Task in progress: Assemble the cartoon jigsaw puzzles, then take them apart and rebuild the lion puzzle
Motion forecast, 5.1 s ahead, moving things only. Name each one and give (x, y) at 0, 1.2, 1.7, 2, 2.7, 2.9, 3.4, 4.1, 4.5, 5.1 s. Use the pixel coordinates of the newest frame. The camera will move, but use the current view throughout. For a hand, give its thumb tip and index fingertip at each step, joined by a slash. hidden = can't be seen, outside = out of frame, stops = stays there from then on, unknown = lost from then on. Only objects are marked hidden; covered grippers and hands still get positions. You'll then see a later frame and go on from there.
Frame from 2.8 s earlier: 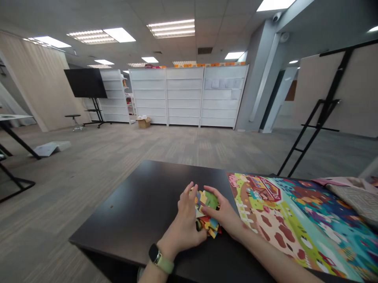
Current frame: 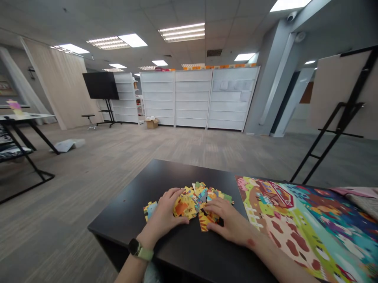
lion face puzzle piece: hidden (207, 220) (210, 219) (214, 216) (210, 220) (209, 221) (212, 219) (214, 220) (208, 214) (212, 218)
yellow puzzle piece with orange grass: hidden hidden (206, 228) (211, 230) (215, 239) (215, 240) (215, 240) (215, 240) (212, 240) (212, 243)
orange lion body corner puzzle piece: hidden (190, 232) (190, 229) (190, 227) (190, 223) (197, 236) (191, 233) hidden hidden hidden
yellow and orange lioness puzzle piece: hidden hidden hidden hidden hidden hidden (205, 204) (226, 209) (224, 221) (229, 235)
left hand: (188, 222)/(186, 191) (205, 247)/(203, 230) (200, 233)/(209, 230) (205, 244)/(213, 242) (204, 255)/(214, 257) (197, 227)/(207, 223) (202, 212)/(210, 199) (219, 230)/(225, 215) (209, 237)/(215, 221) (205, 237)/(218, 226)
right hand: (209, 224)/(202, 212) (214, 236)/(205, 224) (220, 223)/(208, 218) (219, 217)/(220, 222) (219, 220)/(209, 222) (219, 221)/(210, 222) (220, 209)/(215, 210) (227, 200)/(224, 199) (226, 210)/(223, 208) (231, 224)/(222, 220)

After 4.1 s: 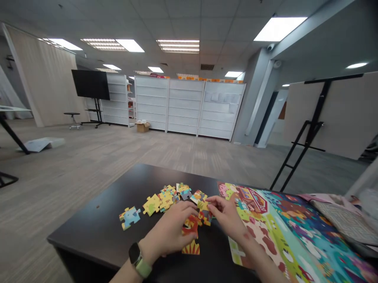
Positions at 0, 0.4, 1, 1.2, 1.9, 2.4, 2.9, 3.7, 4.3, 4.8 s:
lion face puzzle piece: (191, 225) (186, 219) (190, 224) (191, 222) (190, 224) (188, 218) (185, 217) (187, 220) (181, 218) (181, 222)
yellow puzzle piece with orange grass: (192, 248) (188, 246) (187, 250) (187, 248) (186, 248) (189, 239) (185, 236) (185, 238) (178, 242) (180, 245)
orange lion body corner puzzle piece: hidden hidden hidden hidden hidden hidden (165, 241) (206, 223) (195, 241) (204, 270)
yellow and orange lioness puzzle piece: (204, 213) (202, 226) (205, 241) (208, 238) (207, 239) (203, 238) (211, 235) (216, 239) stops
left hand: (195, 235)/(201, 219) (185, 243)/(192, 226) (180, 243)/(195, 231) (181, 242)/(195, 242) (185, 243)/(193, 238) (186, 233)/(192, 232) (163, 259)/(171, 224) (192, 245)/(193, 225) (186, 252)/(191, 233) (181, 241)/(191, 237)
right hand: (206, 204)/(203, 203) (204, 215)/(202, 213) (208, 229)/(200, 226) (210, 226)/(201, 226) (209, 224)/(201, 226) (206, 228)/(199, 224) (213, 224)/(207, 223) (200, 219)/(198, 212) (194, 234)/(190, 227) (216, 218)/(207, 217)

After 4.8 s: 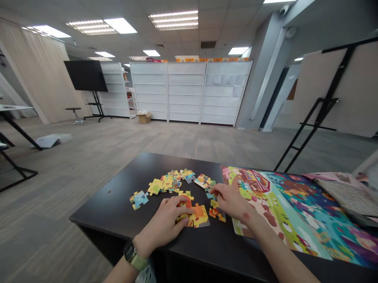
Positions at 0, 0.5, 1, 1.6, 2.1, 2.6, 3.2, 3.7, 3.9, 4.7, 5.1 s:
lion face puzzle piece: (185, 201) (184, 199) (185, 208) (188, 210) (191, 213) stops
yellow puzzle piece with orange grass: (185, 220) hidden hidden hidden (191, 237) stops
yellow and orange lioness puzzle piece: (217, 212) (216, 211) (202, 206) (201, 212) (201, 212) (201, 212) (201, 212) (201, 212) hidden hidden hidden
yellow savanna puzzle piece: hidden hidden hidden hidden hidden (156, 185) (156, 184) (158, 183) (179, 197) (179, 204) (178, 206)
orange and grey puzzle piece: hidden hidden hidden hidden (195, 189) (164, 203) (152, 202) stops
left hand: (187, 218)/(196, 214) (191, 215)/(196, 212) (188, 223)/(191, 215) (187, 226)/(197, 217) (184, 203)/(188, 192) (168, 209)/(172, 199) (160, 188)/(161, 181) (163, 183)/(162, 180) (176, 195)/(176, 185) (182, 206)/(184, 205) (181, 207)/(184, 205)
right hand: (219, 197)/(210, 197) (219, 215)/(214, 200) (201, 203)/(200, 195) (215, 184)/(211, 179) (204, 197)/(199, 186) (200, 213)/(195, 203) (205, 210)/(198, 204) (201, 213)/(196, 203) (203, 213)/(198, 204) stops

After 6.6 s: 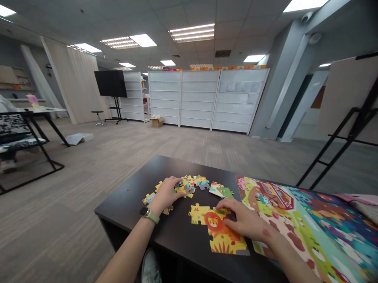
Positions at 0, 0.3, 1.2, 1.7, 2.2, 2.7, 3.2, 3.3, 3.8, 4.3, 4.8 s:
yellow puzzle piece with blue bird: hidden (179, 198) (186, 214) (189, 205) stops
green and teal puzzle piece: hidden hidden hidden hidden hidden hidden (182, 190) (182, 190) (179, 189) (181, 199) (183, 219)
light blue and yellow puzzle piece: (149, 199) (149, 199) (149, 199) (149, 199) (150, 199) (141, 193) stops
left hand: (184, 193)/(183, 181) (179, 207)/(183, 189) (189, 224)/(194, 216) (176, 197)/(181, 199) (151, 204)/(152, 191) (178, 191)/(176, 178) (169, 189)/(169, 177) (165, 187)/(164, 179) (183, 196)/(183, 183) (178, 197)/(179, 194) (181, 227)/(176, 219)
right hand: (228, 221)/(217, 211) (229, 221)/(218, 211) (228, 221)/(217, 212) (227, 220)/(218, 211) (227, 220)/(218, 211) (227, 220)/(219, 213) (229, 200)/(226, 194) (228, 198)/(225, 196) (230, 194)/(227, 192) (226, 199)/(221, 198) (226, 201)/(220, 199)

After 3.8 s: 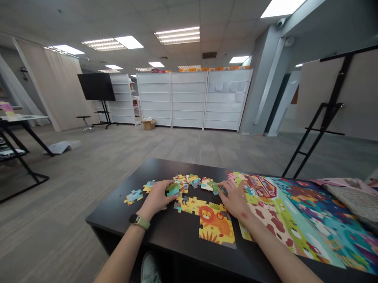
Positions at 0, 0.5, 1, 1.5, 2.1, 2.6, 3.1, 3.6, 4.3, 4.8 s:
yellow puzzle piece with orange grass: (209, 235) (209, 235) (209, 235) (209, 235) (209, 235) (210, 234) (218, 236) stops
orange lion body corner puzzle piece: (226, 238) (226, 238) (226, 238) (226, 238) (226, 238) (228, 238) (235, 238) stops
green and teal puzzle piece: (172, 189) (175, 198) (178, 217) (181, 217) (174, 217) (174, 218) (181, 218) (180, 217) (175, 220) (175, 220)
left hand: (176, 195)/(176, 182) (170, 197)/(172, 194) (175, 225)/(170, 218) (179, 228)/(182, 221) (167, 225)/(172, 219) (163, 227)/(176, 218) (172, 232)/(180, 213) (174, 234)/(177, 212) (175, 197)/(177, 184) (189, 190)/(188, 178)
right hand: (220, 189)/(217, 187) (216, 194)/(211, 193) (216, 195)/(211, 195) (216, 196)/(211, 195) (215, 197)/(211, 196) (206, 218)/(204, 206) (214, 221)/(209, 209) (211, 205)/(208, 204) (218, 201)/(209, 201) (213, 200)/(207, 200)

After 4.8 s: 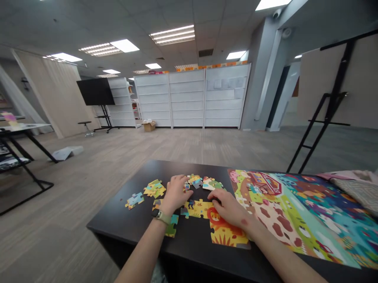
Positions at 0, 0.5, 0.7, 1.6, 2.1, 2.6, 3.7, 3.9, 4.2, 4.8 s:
grey and blue puzzle piece: (196, 182) (194, 182) (178, 185) (176, 207) hidden hidden hidden hidden hidden hidden
left hand: (190, 191)/(189, 178) (192, 185)/(196, 183) (174, 188)/(180, 185) (174, 211)/(179, 206) (164, 212)/(166, 201) (156, 198)/(156, 193) (180, 184)/(181, 176) (178, 184)/(180, 181) (182, 184)/(180, 181) (182, 182)/(182, 173)

